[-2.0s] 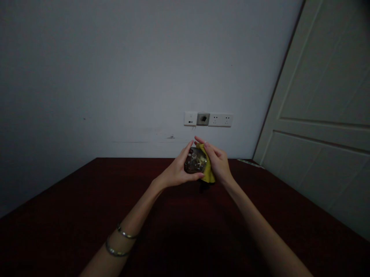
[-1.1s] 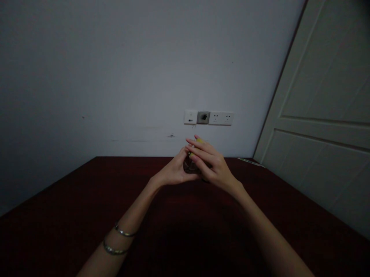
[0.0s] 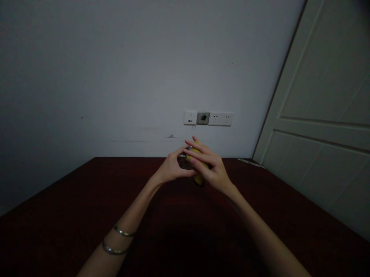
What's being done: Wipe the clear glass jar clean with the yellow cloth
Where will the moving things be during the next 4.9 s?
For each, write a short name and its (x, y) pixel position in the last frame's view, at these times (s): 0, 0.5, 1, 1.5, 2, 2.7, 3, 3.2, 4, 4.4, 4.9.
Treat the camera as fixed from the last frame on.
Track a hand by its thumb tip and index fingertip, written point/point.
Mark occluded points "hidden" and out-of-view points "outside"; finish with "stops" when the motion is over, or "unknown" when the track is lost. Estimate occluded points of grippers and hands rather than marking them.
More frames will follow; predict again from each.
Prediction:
clear glass jar: (185, 160) (188, 162) (188, 160) (188, 157) (187, 157) (187, 155) (186, 156) (186, 156) (188, 157) (187, 159) (194, 161)
left hand: (197, 172)/(195, 148) (199, 175)/(198, 152) (200, 172)/(197, 151) (201, 170)/(196, 148) (198, 171)/(196, 147) (195, 167)/(195, 149) (195, 161)/(195, 156) (197, 159)/(196, 157) (194, 178)/(193, 147) (196, 178)/(192, 151) (203, 182)/(197, 147)
right hand: (192, 160)/(184, 150) (194, 156)/(186, 147) (195, 155)/(188, 147) (199, 156)/(194, 149) (200, 157)/(194, 150) (198, 161)/(195, 140) (186, 178)/(192, 141) (185, 175)/(191, 142) (190, 157)/(196, 138) (193, 155)/(192, 140) (205, 146)/(195, 145)

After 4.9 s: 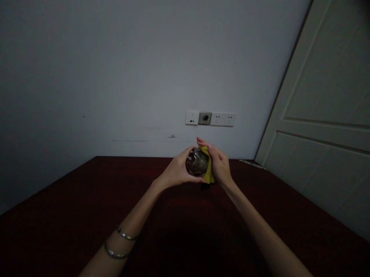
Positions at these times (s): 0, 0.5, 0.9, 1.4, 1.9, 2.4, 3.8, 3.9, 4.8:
clear glass jar: (197, 162) (195, 162) (190, 165) (189, 165) (189, 163) (193, 160) (193, 161) (194, 162) (192, 159)
yellow cloth: (208, 167) (207, 171) (201, 147) (197, 149) (197, 152) (203, 171) (204, 176) (205, 174) (206, 166)
left hand: (205, 183)/(200, 148) (205, 183)/(199, 149) (202, 178)/(203, 158) (200, 173)/(202, 157) (200, 173)/(200, 154) (205, 176)/(199, 153) (203, 174)/(199, 152) (204, 177)/(199, 152) (203, 171)/(200, 160)
right hand: (208, 147)/(198, 146) (204, 149)/(195, 148) (194, 163)/(186, 157) (191, 165)/(182, 159) (192, 160)/(185, 156) (202, 154)/(195, 150) (198, 153)/(191, 149) (199, 151)/(193, 148) (201, 165)/(194, 143)

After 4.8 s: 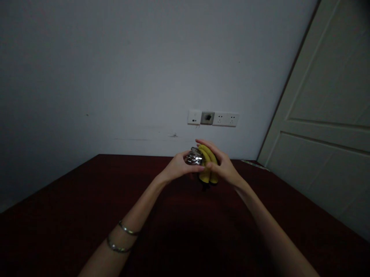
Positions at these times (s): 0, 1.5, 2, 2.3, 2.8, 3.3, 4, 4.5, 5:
yellow cloth: (208, 165) (205, 163) (202, 165) (203, 168) (206, 171) (209, 160) (198, 158) stops
left hand: (205, 170)/(201, 159) (197, 178)/(197, 151) (197, 174)/(194, 147) (199, 178)/(197, 148) (198, 179)/(200, 150) (200, 179)/(199, 148) (195, 176)/(199, 150) (196, 174)/(200, 150) (199, 176)/(201, 150)
right hand: (203, 164)/(197, 142) (191, 160)/(198, 142) (198, 154)/(195, 139) (203, 152)/(195, 145) (202, 153)/(194, 147) (204, 156)/(205, 138) (192, 165)/(187, 155) stops

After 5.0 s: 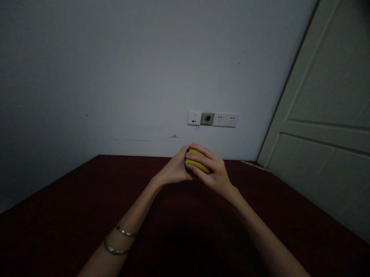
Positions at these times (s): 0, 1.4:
yellow cloth: (197, 161) (206, 163)
right hand: (190, 167)/(186, 158) (200, 155)/(197, 146)

